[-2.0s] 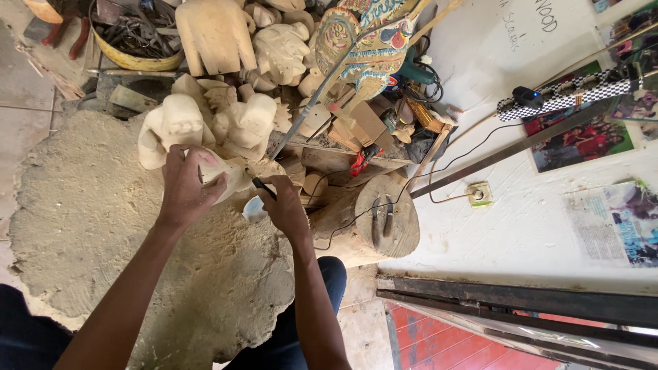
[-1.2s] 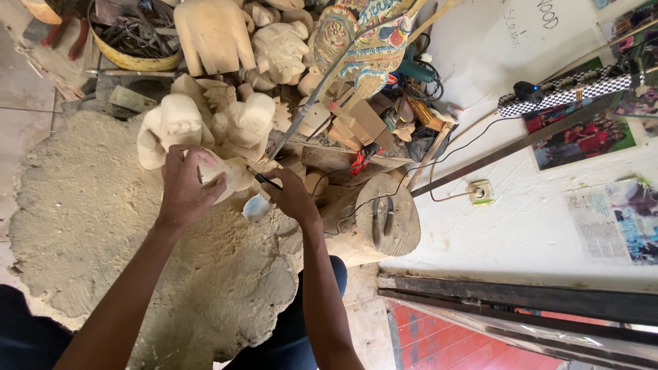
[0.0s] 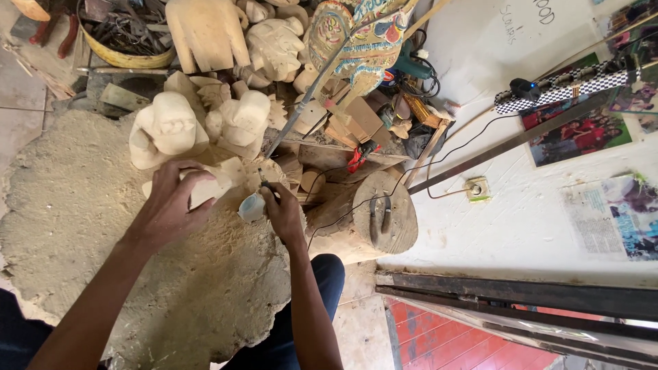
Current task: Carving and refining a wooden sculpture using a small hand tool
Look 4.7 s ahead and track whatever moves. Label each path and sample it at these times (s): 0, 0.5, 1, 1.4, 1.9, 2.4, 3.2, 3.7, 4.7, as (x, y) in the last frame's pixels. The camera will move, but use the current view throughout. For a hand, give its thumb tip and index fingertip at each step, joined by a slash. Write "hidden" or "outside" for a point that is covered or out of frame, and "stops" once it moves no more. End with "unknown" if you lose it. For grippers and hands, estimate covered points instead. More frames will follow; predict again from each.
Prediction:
black corded carving tool: (271, 191) (249, 196) (251, 191) stops
left hand: (210, 205)/(211, 180) (206, 202)/(202, 172) (216, 206)/(211, 181) (224, 210)/(219, 178) (222, 194)/(215, 176) (226, 187)/(206, 175) stops
right hand: (265, 187)/(261, 187) (243, 194)/(243, 198) (249, 191)/(246, 195) (249, 191)/(247, 199) (249, 191)/(245, 198) stops

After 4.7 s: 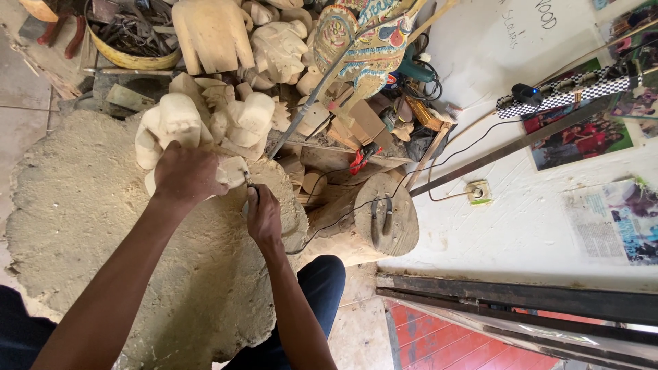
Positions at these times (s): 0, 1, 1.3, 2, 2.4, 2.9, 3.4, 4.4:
left hand: (227, 183)/(206, 174) (229, 180)/(202, 170) (230, 178)/(203, 165) stops
right hand: (250, 191)/(246, 194) (258, 189)/(257, 182) (247, 190)/(250, 179) (246, 189)/(250, 179) (245, 191)/(247, 182) (243, 194)/(245, 184) (243, 193)/(245, 184) (247, 189)/(250, 180)

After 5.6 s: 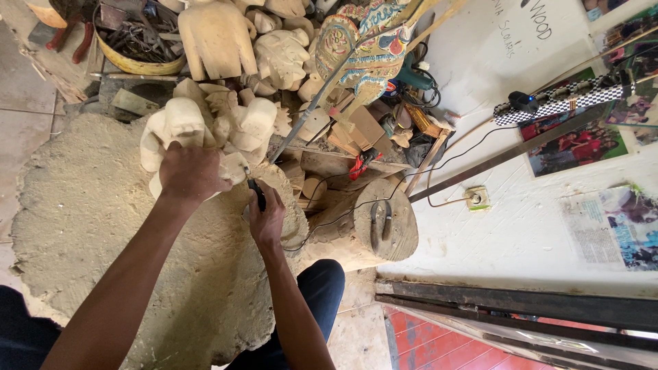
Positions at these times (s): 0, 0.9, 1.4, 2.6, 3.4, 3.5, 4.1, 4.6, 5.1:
pale wooden bust sculpture: (211, 174) (211, 173) (211, 173) (212, 173) (212, 173) (213, 173) (213, 174) (220, 180) (225, 179)
black corded carving tool: (256, 192) (255, 193) (254, 193) (252, 196) (257, 192) (257, 191) (258, 195) (273, 194) (280, 199)
left hand: (231, 176)/(209, 170) (231, 180)/(207, 172) (235, 178)/(208, 170) (235, 181)/(210, 174) (233, 180)/(207, 171) (228, 180)/(208, 174) (236, 185)/(215, 167) (231, 200)/(216, 166) (228, 200)/(217, 151)
right hand: (252, 190)/(254, 180) (251, 191)/(253, 182) (249, 191)/(251, 183) (245, 195)/(247, 187) (251, 190)/(253, 182) (252, 189)/(254, 182) (250, 193)/(253, 184) (270, 191)/(274, 181) (280, 201)/(280, 190)

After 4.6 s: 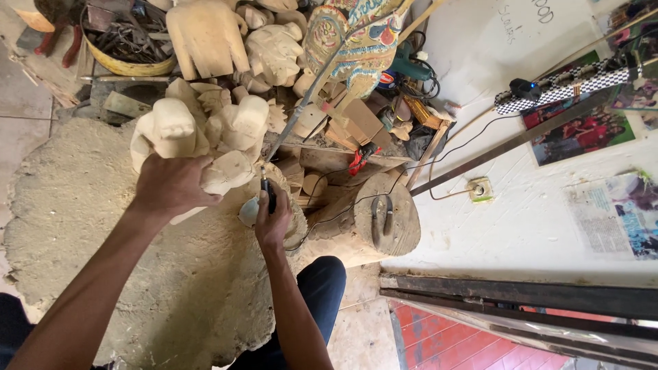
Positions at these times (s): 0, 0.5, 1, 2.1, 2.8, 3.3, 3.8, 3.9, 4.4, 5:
pale wooden bust sculpture: (213, 181) (217, 180) (215, 193) (220, 187) (219, 190) stops
black corded carving tool: (268, 193) (275, 198) (252, 196) (255, 175) (255, 177) (253, 177) (253, 176) (252, 177) (252, 177) (253, 169)
left hand: (225, 201)/(209, 167) (220, 201)/(208, 152) (237, 193)/(214, 134) (242, 185)/(231, 137) (233, 174)/(229, 141) (219, 161)/(228, 141) (219, 159)/(226, 139) (218, 159)/(226, 138) (219, 159)/(226, 137) (218, 165)/(225, 142)
right hand: (265, 190)/(269, 180) (275, 200)/(275, 190) (252, 198)/(249, 189) (255, 175)/(253, 175) (255, 179)/(253, 177) (253, 180)/(249, 177) (254, 178)/(246, 170) (253, 180)/(246, 171) (256, 180)/(247, 171) (257, 172)/(246, 167)

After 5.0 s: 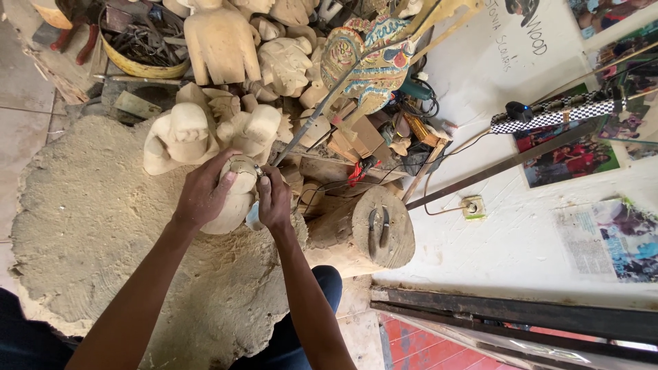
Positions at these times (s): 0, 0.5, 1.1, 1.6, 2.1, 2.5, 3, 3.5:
black corded carving tool: (263, 176) (263, 184) (259, 188) (262, 189) (264, 207) (259, 198) stops
left hand: (232, 169)/(239, 147) (233, 169)/(239, 148) (232, 168)/(237, 146) (235, 167)/(239, 146) (222, 158)/(221, 144) (224, 162)/(220, 144) (227, 170)/(224, 149) (228, 173)/(226, 152)
right hand: (267, 179)/(256, 173) (266, 189)/(258, 180) (262, 192)/(256, 183) (265, 192)/(262, 182) (260, 212)/(265, 205) (258, 201)/(259, 196) stops

